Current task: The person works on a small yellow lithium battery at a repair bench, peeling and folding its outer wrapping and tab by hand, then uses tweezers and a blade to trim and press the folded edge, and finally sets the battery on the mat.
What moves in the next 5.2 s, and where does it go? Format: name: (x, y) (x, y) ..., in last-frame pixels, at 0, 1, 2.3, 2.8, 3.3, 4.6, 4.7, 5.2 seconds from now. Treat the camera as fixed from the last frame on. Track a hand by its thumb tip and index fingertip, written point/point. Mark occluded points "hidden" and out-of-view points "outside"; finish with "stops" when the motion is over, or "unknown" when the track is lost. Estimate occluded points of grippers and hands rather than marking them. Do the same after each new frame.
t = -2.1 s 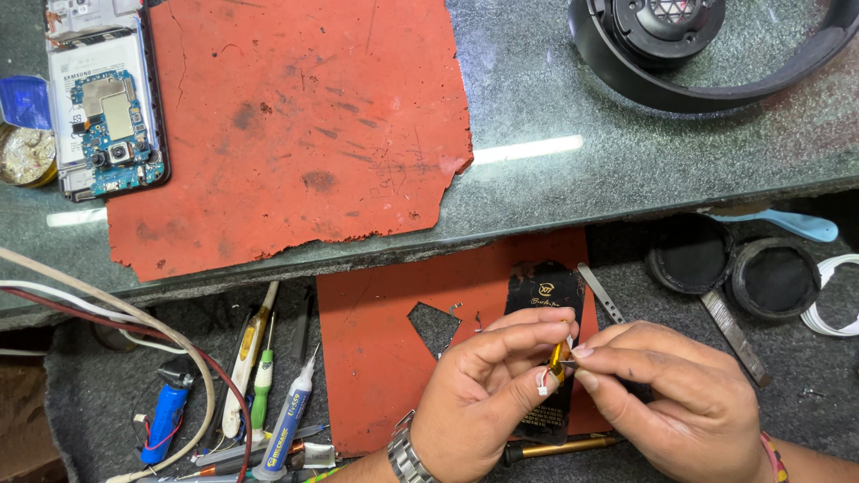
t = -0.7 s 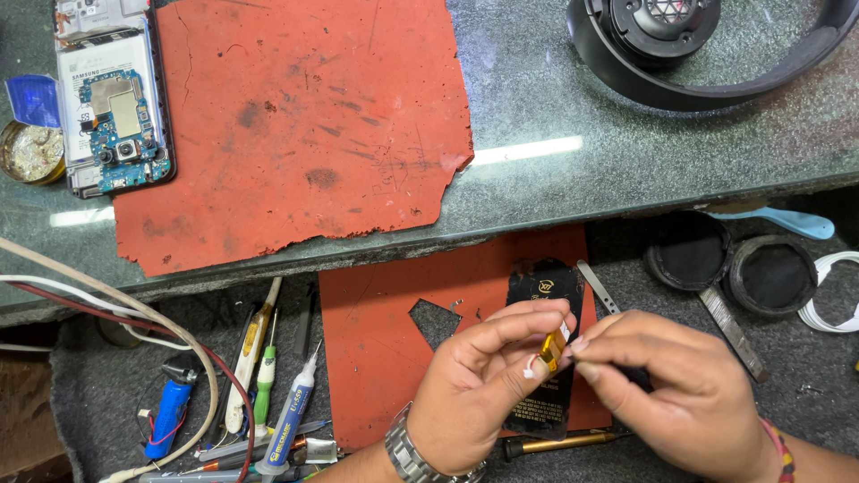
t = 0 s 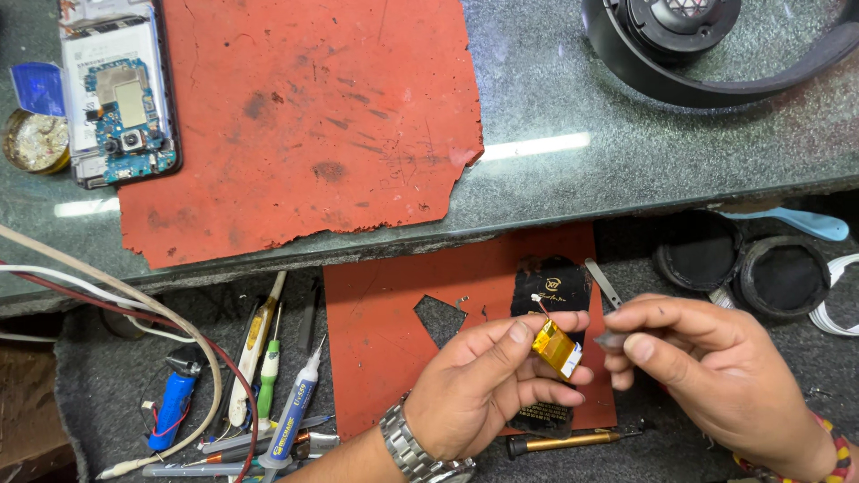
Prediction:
yellow lithium battery: (557, 349) (555, 369) (567, 379) (576, 373) (580, 381) (579, 384) stops
small scalpel blade: (611, 341) (588, 358) (584, 365) (590, 364) (594, 375) (602, 376) (596, 375) (595, 383)
left hand: (518, 324)/(576, 322) (550, 379)/(569, 330) (559, 386)/(579, 334) (555, 383)/(584, 337) (560, 393)/(588, 350) (558, 392)/(591, 345) (556, 394)/(588, 346) (560, 403)/(592, 356)
right hand: (642, 347)/(613, 330) (619, 372)/(598, 351) (611, 378)/(598, 355) (600, 384)/(611, 364) (597, 409)/(608, 387) (615, 403)/(619, 375) (604, 409)/(612, 381) (614, 411)/(613, 393)

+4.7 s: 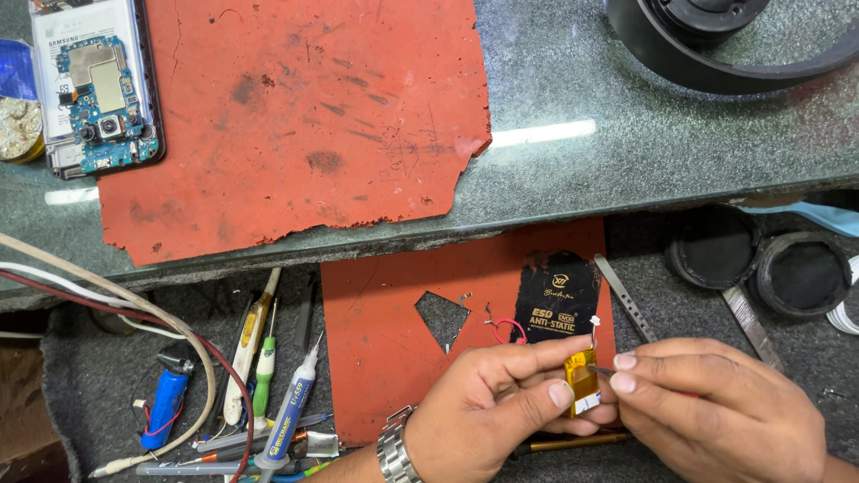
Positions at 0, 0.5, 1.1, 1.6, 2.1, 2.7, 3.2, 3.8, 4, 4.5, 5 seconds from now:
yellow lithium battery: (582, 381) (586, 386) (588, 396) (591, 391) (596, 395) (599, 399) (578, 383) (575, 375) (575, 377) (567, 369) (569, 371)
small scalpel blade: (601, 370) (600, 379) (603, 385) (607, 383) (610, 389) (614, 389) (624, 383) (636, 377) (621, 382) stops
left hand: (560, 389)/(594, 341) (564, 399)/(598, 352) (565, 402)/(610, 364) (567, 397)/(607, 357) (573, 407)/(610, 361) (572, 412)/(613, 367) (552, 380)/(597, 350) (564, 384)/(594, 352) (564, 386)/(593, 358) (557, 374)/(585, 350) (562, 380)/(587, 356)
right hand: (609, 404)/(618, 378) (619, 407)/(619, 391) (619, 421)/(621, 392) (622, 417)/(630, 392) (622, 419)/(629, 397) (621, 412)/(631, 386) (658, 386)/(650, 368) (658, 390)/(645, 373) (646, 395)/(636, 378) (635, 400)/(627, 373) (639, 390)/(633, 367)

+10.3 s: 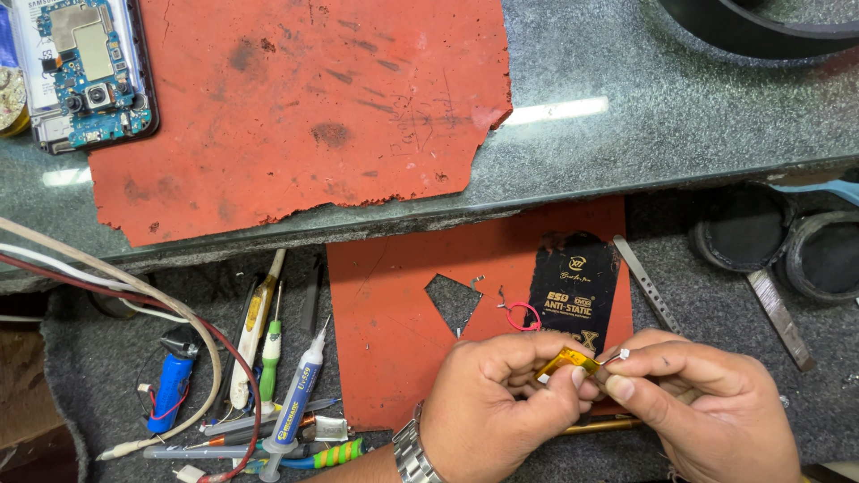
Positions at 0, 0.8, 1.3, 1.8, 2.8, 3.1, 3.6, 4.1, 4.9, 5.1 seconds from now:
yellow lithium battery: (568, 365) (564, 374) (569, 371) (566, 357) (569, 368) (577, 369) (586, 375) (582, 359) (585, 367) (586, 368)
left hand: (575, 379)/(594, 370) (576, 389)/(590, 386) (580, 387)/(598, 378) (571, 370)/(580, 337) (580, 384)/(580, 336) (575, 379)/(590, 347) (573, 369)/(607, 352) (579, 386)/(591, 334) (573, 374)/(601, 338) (574, 375)/(604, 340)
right hand: (626, 387)/(617, 376) (625, 387)/(668, 371) (627, 387)/(675, 376) (633, 389)/(628, 363) (590, 373)/(641, 379) (615, 381)/(671, 361) (621, 385)/(646, 341) (616, 367)/(645, 334) (615, 370)/(676, 357) (617, 374)/(679, 368)

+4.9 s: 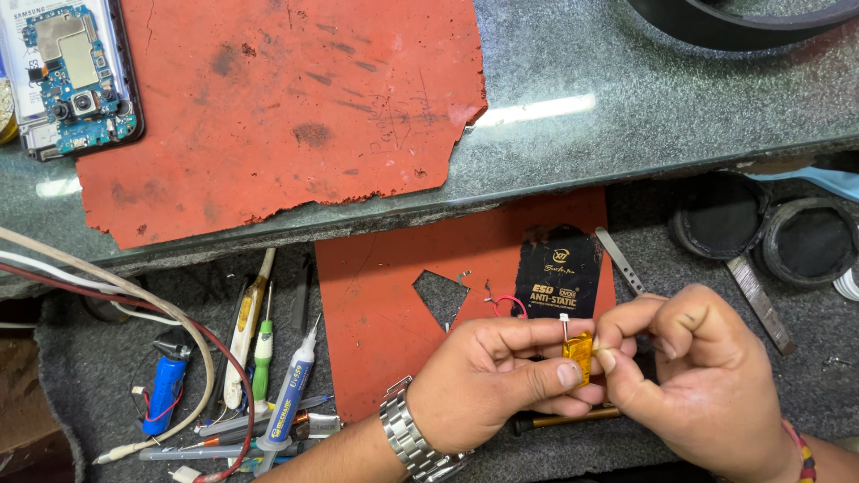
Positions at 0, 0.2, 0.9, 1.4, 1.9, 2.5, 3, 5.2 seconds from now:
yellow lithium battery: (577, 360) (579, 360) (587, 366) (591, 371) (591, 375) (558, 360) (556, 352) (434, 301)
left hand: (566, 367)/(593, 331) (566, 367)/(595, 332) (569, 384)/(590, 339) (585, 407)/(603, 352) (588, 413)/(605, 357) (580, 396)/(580, 330) (576, 386)/(576, 322) (439, 326)/(433, 271)
right hand: (607, 361)/(666, 346) (609, 365)/(669, 356) (632, 382)/(645, 356) (634, 375)/(605, 337) (632, 379)/(611, 350) (652, 363)/(630, 341) (622, 381)/(619, 355) (858, 125)/outside

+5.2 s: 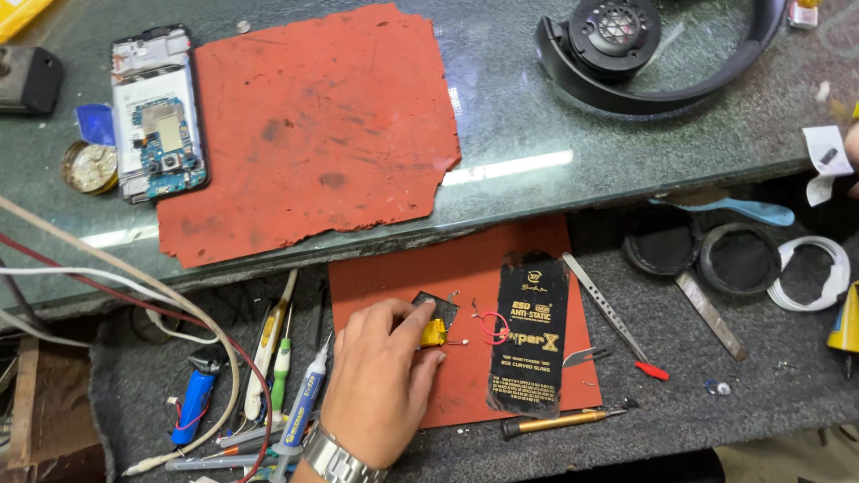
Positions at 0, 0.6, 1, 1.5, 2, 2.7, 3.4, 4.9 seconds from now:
silver battery with yellow wires: hidden (589, 465) (584, 450) (584, 464) (561, 466) (575, 473) (576, 465) (539, 405)
left hand: (436, 358)/(430, 306) (554, 449)/(548, 416) (566, 453)/(552, 441) (569, 453)/(556, 450) (565, 450)/(553, 451) (569, 455)/(558, 457) (555, 458)/(556, 425) (528, 407)/(528, 379)
right hand: (780, 171)/(807, 150) (606, 477)/(597, 442) (588, 454)/(582, 422) (598, 450)/(589, 431) (587, 456)/(586, 418) (588, 464)/(584, 431) (614, 428)/(600, 415) (676, 357)/(675, 319)

